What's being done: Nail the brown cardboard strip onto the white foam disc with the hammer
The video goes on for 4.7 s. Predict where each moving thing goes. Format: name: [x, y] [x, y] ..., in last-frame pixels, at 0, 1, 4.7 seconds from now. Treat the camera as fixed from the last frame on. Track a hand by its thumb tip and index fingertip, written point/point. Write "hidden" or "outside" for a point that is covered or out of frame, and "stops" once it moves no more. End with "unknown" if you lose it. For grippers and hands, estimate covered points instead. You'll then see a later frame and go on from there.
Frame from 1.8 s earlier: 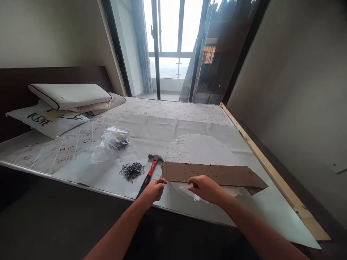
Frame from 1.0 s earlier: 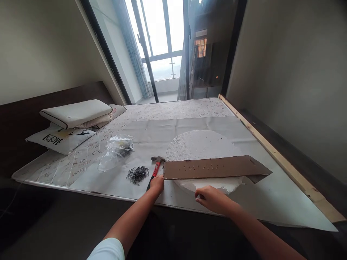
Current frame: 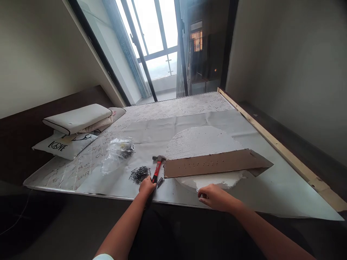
red and black claw hammer: [155, 176] [146, 159] [213, 178]
left hand: [155, 184]/[152, 182] [151, 162]/[150, 166] [183, 163]/[186, 163]
right hand: [201, 199]/[199, 201] [186, 206]/[181, 189] [221, 207]/[227, 213]

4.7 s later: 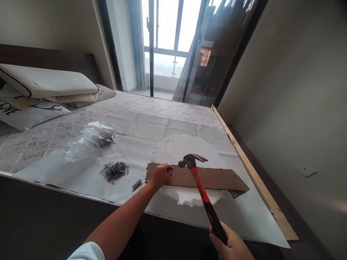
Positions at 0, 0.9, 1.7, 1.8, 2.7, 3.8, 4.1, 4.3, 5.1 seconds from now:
red and black claw hammer: [204, 195] [198, 187] [195, 193] [193, 194] [208, 199] [216, 205] [212, 206] [212, 205] [205, 198]
thin metal nail: hidden hidden hidden hidden [134, 184] [135, 164] [174, 167] [176, 167] [176, 171]
left hand: [172, 170]/[174, 171] [170, 172]/[172, 173] [166, 172]/[170, 171] [161, 167]/[165, 165] [135, 182]/[136, 184] [136, 163]/[137, 161] [174, 167]/[175, 169] [176, 168]/[177, 169] [176, 171]/[177, 172]
right hand: [208, 230]/[211, 237] [203, 222]/[205, 228] [203, 224]/[207, 231] [201, 224]/[204, 231] [212, 233]/[216, 246] [222, 240]/[218, 245] [221, 243]/[221, 251] [221, 242]/[220, 249] [212, 231]/[213, 239]

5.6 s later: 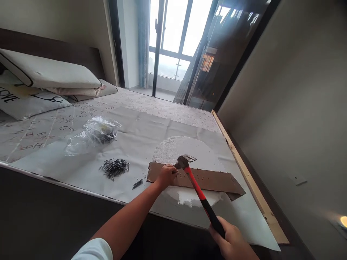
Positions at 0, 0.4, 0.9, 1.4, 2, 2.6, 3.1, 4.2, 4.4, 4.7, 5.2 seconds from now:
red and black claw hammer: [201, 194] [204, 193] [204, 192] [196, 199] [213, 205] [218, 202] [219, 207] [216, 203] [211, 200] [207, 193] [204, 191]
thin metal nail: hidden hidden hidden hidden [139, 178] [138, 158] [178, 165] [180, 168] stops
left hand: [177, 171]/[177, 174] [177, 172]/[177, 175] [175, 173]/[177, 174] [150, 158]/[154, 154] [139, 180]/[139, 182] [139, 161]/[138, 158] [180, 166]/[180, 168] [180, 168]/[182, 169] [180, 169]/[183, 170] [179, 171]/[181, 172] [178, 172]/[181, 173]
right hand: [208, 223]/[214, 234] [208, 223]/[215, 235] [210, 219]/[215, 231] [204, 227]/[205, 234] [216, 236]/[216, 248] [225, 235]/[225, 244] [226, 240]/[225, 250] [223, 235]/[224, 245] [219, 232]/[220, 241] [213, 222]/[215, 233] [211, 220]/[218, 231]

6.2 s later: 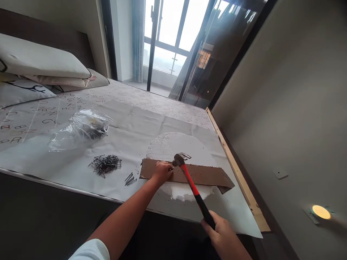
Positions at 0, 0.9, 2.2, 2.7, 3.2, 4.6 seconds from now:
red and black claw hammer: [195, 191] [195, 197] [219, 202] [214, 197] [207, 186] [196, 194]
thin metal nail: hidden [123, 167] [179, 165] [179, 168] [178, 168] [178, 172]
left hand: [171, 170]/[174, 171] [124, 169]/[126, 167] [177, 167]/[178, 168] [177, 168]/[179, 169] [177, 169]/[178, 170] [158, 154]/[160, 152]
right hand: [200, 219]/[207, 229] [199, 225]/[198, 231] [225, 231]/[223, 239] [222, 227]/[220, 235] [213, 216]/[218, 227] [204, 220]/[206, 228]

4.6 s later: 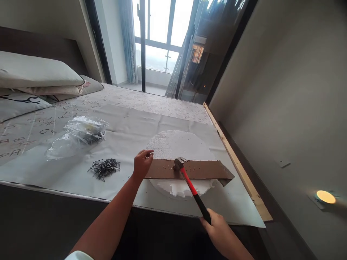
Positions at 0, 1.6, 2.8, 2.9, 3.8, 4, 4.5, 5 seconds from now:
red and black claw hammer: [194, 191] [204, 198] [218, 195] [218, 194] [203, 188] [209, 182] [206, 185] [206, 185]
thin metal nail: hidden [126, 173] [180, 165] stops
left hand: [152, 154]/[155, 152] [128, 176]/[126, 177] [180, 166]/[181, 167] [180, 166]/[181, 167] [179, 168]/[181, 169] [179, 168]/[181, 169] [179, 168]/[181, 169] [172, 162]/[175, 161]
right hand: [202, 215]/[204, 223] [209, 230]/[206, 235] [224, 224]/[222, 231] [224, 222]/[222, 230] [211, 211]/[215, 222] [213, 210]/[217, 221] [211, 212]/[215, 224] [210, 211]/[213, 222]

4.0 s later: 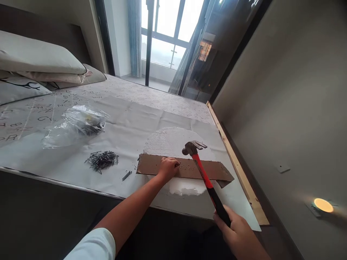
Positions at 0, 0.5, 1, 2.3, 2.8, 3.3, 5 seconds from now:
red and black claw hammer: [208, 183] [205, 186] [205, 186] hidden [214, 199] [224, 199] [206, 193]
thin metal nail: hidden hidden hidden [125, 175] [137, 162] [183, 163] hidden
left hand: [178, 166]/[179, 168] [177, 166]/[179, 168] [171, 160]/[174, 158] [124, 178]/[125, 179] [136, 164]/[138, 166] [183, 163]/[185, 164] unknown

